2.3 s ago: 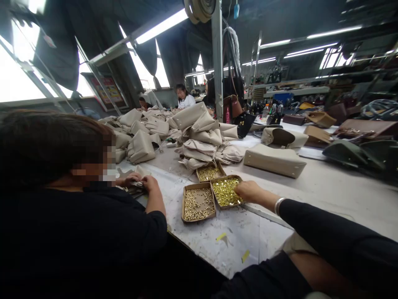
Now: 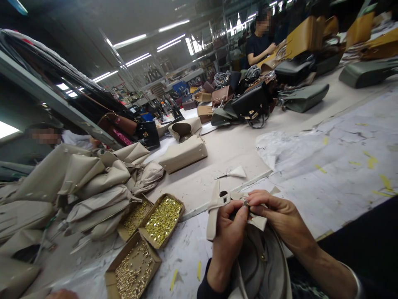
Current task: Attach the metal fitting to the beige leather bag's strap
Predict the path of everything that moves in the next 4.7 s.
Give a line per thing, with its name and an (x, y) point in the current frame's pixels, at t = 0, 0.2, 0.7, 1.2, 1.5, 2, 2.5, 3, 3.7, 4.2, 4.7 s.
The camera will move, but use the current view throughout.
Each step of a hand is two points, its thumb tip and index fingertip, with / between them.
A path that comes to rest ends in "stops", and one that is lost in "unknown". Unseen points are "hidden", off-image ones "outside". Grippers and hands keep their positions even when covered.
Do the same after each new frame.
beige leather bag with strap: (255, 251) (256, 251) (257, 251) (260, 252) (258, 255) (254, 256) (252, 255) (250, 253) (250, 255) (253, 259) (256, 254)
left hand: (246, 206)/(249, 207) (246, 206)/(250, 207) (244, 209)/(245, 204) (246, 215)/(254, 209) (243, 213)/(247, 212) (241, 214)/(240, 216) (240, 213)/(241, 214) (248, 215)/(247, 217) (241, 209)/(243, 210) (249, 210)/(250, 210) (254, 209)/(255, 212)
right hand: (251, 208)/(253, 206) (251, 208)/(252, 206) (251, 208)/(253, 207) (251, 208)/(255, 204) (252, 208)/(250, 206) (253, 210)/(240, 197) (250, 201)/(243, 201) (251, 191)/(252, 189) (254, 200)/(248, 198) (256, 195)/(247, 195) (255, 195)/(246, 194)

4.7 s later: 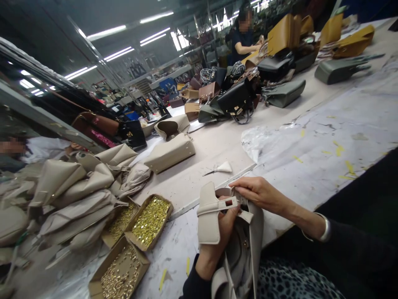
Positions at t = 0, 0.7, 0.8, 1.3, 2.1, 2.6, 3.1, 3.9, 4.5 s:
beige leather bag with strap: (238, 245) (240, 239) (242, 239) stops

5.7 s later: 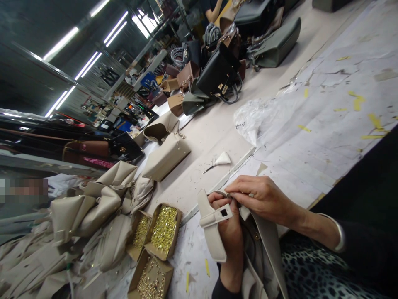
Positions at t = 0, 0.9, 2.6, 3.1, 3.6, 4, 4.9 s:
beige leather bag with strap: (252, 248) (248, 246) (242, 249) (241, 249) (243, 249) (244, 250) (239, 254)
left hand: (232, 200)/(232, 202) (227, 198)/(227, 200) (224, 197)/(230, 203) (222, 196)/(231, 205) (228, 198)/(230, 207) (225, 199)/(231, 203) (219, 199)/(222, 200)

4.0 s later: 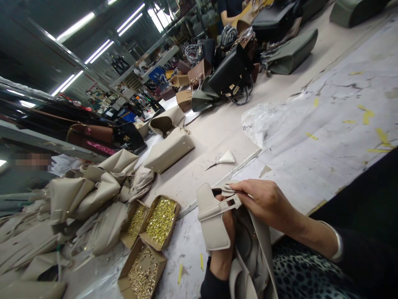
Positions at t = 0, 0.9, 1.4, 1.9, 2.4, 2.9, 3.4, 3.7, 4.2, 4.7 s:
beige leather bag with strap: (245, 243) (239, 247) (240, 250) (240, 248) (237, 249) (243, 237) (232, 223) (233, 216) (230, 214) (230, 213)
left hand: (228, 193)/(233, 199) (222, 193)/(224, 195) (224, 195)/(228, 193) (227, 197)/(231, 194) (220, 199)/(221, 193) (209, 212)/(204, 204) (208, 187)/(207, 176) (207, 183)/(208, 176) (207, 190)/(207, 183) (208, 189)/(208, 184)
right hand: (237, 192)/(229, 191) (233, 194)/(223, 190) (233, 196)/(225, 191) (231, 196)/(224, 188) (233, 190)/(225, 183) (227, 177)/(217, 172) (211, 180)/(202, 174) (213, 177)/(206, 172) (213, 181)/(208, 183) (216, 181)/(211, 183)

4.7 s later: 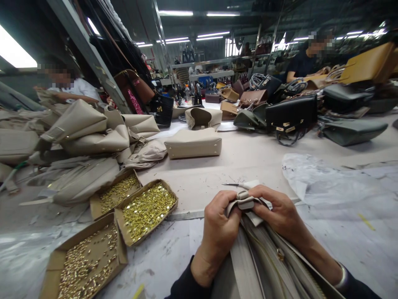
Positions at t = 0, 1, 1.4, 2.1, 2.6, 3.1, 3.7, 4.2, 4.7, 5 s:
beige leather bag with strap: (262, 257) (265, 248) stops

